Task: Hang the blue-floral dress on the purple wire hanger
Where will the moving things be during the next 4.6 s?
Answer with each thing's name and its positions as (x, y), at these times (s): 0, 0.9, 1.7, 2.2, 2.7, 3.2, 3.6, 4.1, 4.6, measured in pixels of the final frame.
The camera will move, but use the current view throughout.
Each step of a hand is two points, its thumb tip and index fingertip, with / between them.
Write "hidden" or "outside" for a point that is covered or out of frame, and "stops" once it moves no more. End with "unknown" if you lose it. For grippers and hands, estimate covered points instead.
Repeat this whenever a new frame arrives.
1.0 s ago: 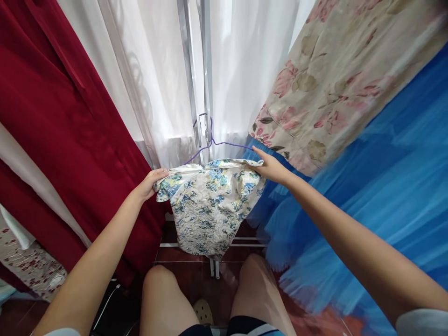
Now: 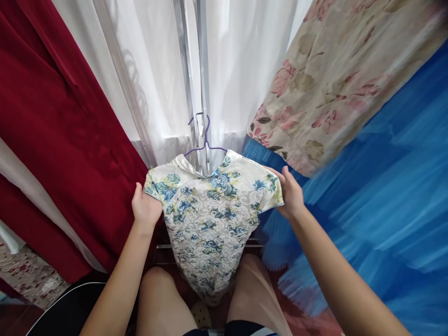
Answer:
blue-floral dress: (210, 217) hidden (189, 228) (191, 226) (196, 216) (194, 211) (193, 219) (201, 207) (217, 261)
purple wire hanger: (206, 151) hidden (189, 159) stops
right hand: (271, 168)/(252, 173) (246, 317)/(223, 249) (218, 255)/(215, 253) (209, 242)/(214, 252) (206, 256)/(211, 269) (197, 165)/(200, 175) (196, 172)/(199, 180) (206, 203)/(211, 210) (214, 252)/(215, 239)

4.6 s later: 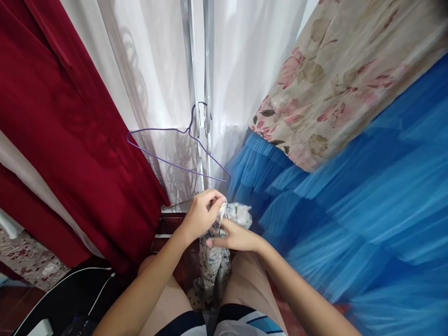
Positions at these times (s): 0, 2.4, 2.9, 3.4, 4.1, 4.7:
blue-floral dress: (216, 250) (209, 193) (123, 266) (197, 208) (206, 212) (203, 213)
purple wire hanger: (184, 147) (175, 123) (170, 186) (231, 136) (210, 144) (210, 144)
left hand: (221, 196)/(223, 201) (161, 142)/(156, 151) (211, 167)/(203, 187) unknown
right hand: (213, 242)/(214, 230) (255, 123)/(244, 140) (210, 228)/(220, 180) (261, 180)/(265, 152) (241, 218)/(244, 211) (206, 235)/(207, 239)

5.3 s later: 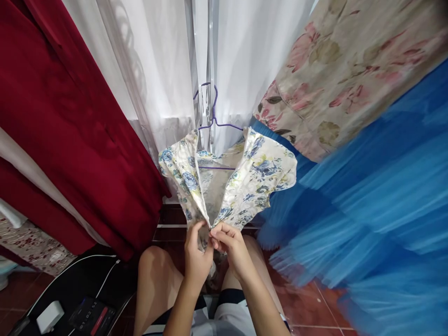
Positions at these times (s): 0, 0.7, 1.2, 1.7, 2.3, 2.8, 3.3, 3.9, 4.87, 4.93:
blue-floral dress: (224, 191) (204, 190) (210, 199) (215, 182) (244, 202) (231, 247) (237, 259) (205, 206) (210, 201) (211, 201)
left hand: (208, 236)/(205, 225) (213, 248)/(222, 244) (220, 143)/(223, 142) unknown
right hand: (212, 231)/(215, 240) (225, 138)/(226, 145) (225, 143)/(230, 152) (230, 169)/(237, 177) (241, 212)/(242, 200) (231, 209)/(227, 212) (254, 243)/(253, 232) (246, 181)/(250, 148) unknown

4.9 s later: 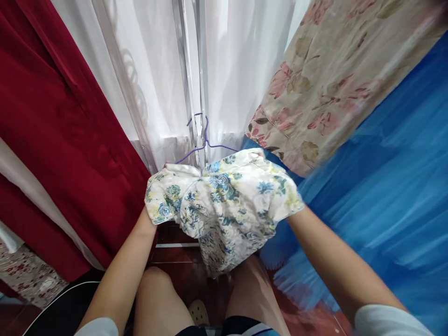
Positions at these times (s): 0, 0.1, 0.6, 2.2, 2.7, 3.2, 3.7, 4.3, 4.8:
blue-floral dress: (206, 219) (206, 219) (208, 216) hidden (183, 224) (195, 212) (199, 211) (193, 217) (194, 204)
purple wire hanger: (207, 152) (207, 152) (208, 151) hidden (180, 163) stops

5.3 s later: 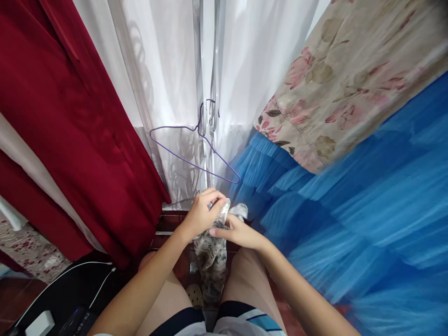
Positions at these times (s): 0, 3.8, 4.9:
blue-floral dress: (214, 250) (194, 206) (210, 207)
purple wire hanger: (196, 145) (211, 140) (222, 142)
right hand: (213, 233)/(210, 223) (229, 183)/(222, 137) (215, 243)/(218, 253)

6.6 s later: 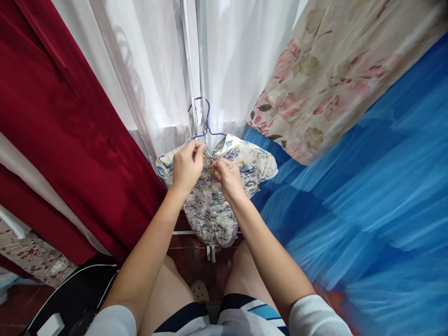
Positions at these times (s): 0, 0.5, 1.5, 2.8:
blue-floral dress: (214, 191) (214, 194) (231, 212) (200, 209)
left hand: (205, 149)/(206, 153) (206, 149)/(206, 153) (208, 192)/(210, 199) (153, 175)/(159, 174)
right hand: (215, 163)/(216, 169) (208, 155)/(207, 165) (242, 215)/(245, 222) (233, 172)/(233, 156)

